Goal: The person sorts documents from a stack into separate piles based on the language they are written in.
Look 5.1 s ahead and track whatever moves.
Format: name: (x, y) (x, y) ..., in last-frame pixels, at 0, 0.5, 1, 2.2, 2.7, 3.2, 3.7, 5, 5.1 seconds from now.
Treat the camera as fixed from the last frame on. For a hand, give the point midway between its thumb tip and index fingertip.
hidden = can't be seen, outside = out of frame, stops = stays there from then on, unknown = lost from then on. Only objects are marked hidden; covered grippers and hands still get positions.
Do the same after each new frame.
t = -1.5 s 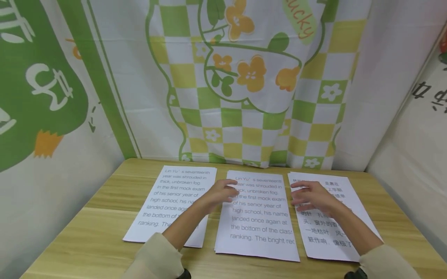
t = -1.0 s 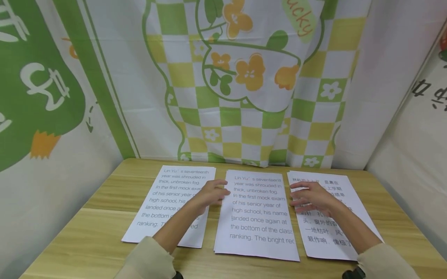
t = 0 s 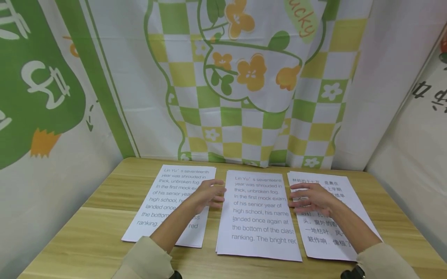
white sheet with English text: (258, 212) (258, 212) (258, 211) (261, 214) (254, 212) (240, 209) (219, 205) (184, 201) (182, 201)
left hand: (218, 186) (217, 185) (217, 184) (222, 188) (217, 185) (205, 181) (188, 176) (157, 178) (155, 178)
right hand: (284, 190) (285, 189) (284, 187) (278, 188) (272, 185) (258, 181) (242, 181) (212, 192) (211, 192)

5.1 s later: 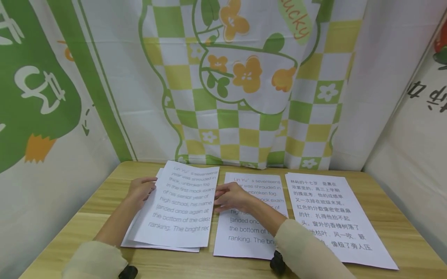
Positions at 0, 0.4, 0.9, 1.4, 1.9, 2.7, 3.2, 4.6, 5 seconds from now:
left hand: (152, 182) (147, 184) (145, 188) (152, 182) (187, 184) (206, 188) (210, 190) (214, 191) (215, 190)
right hand: (209, 195) (205, 196) (204, 198) (209, 197) (235, 190) (272, 188) (278, 189) (276, 190) (273, 193)

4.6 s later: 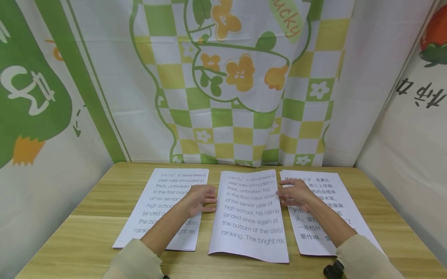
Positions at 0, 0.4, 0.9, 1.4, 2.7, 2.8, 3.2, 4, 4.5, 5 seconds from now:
white sheet with English text: (249, 212) (250, 211) (249, 211) (248, 216) (246, 213) (243, 212) (228, 208) (204, 208) (192, 208) (182, 209)
left hand: (209, 190) (210, 189) (211, 190) (211, 191) (207, 187) (204, 186) (192, 181) (173, 181) (162, 181) (153, 183)
right hand: (270, 187) (267, 190) (268, 189) (269, 191) (265, 181) (263, 180) (251, 177) (229, 180) (218, 183) (210, 190)

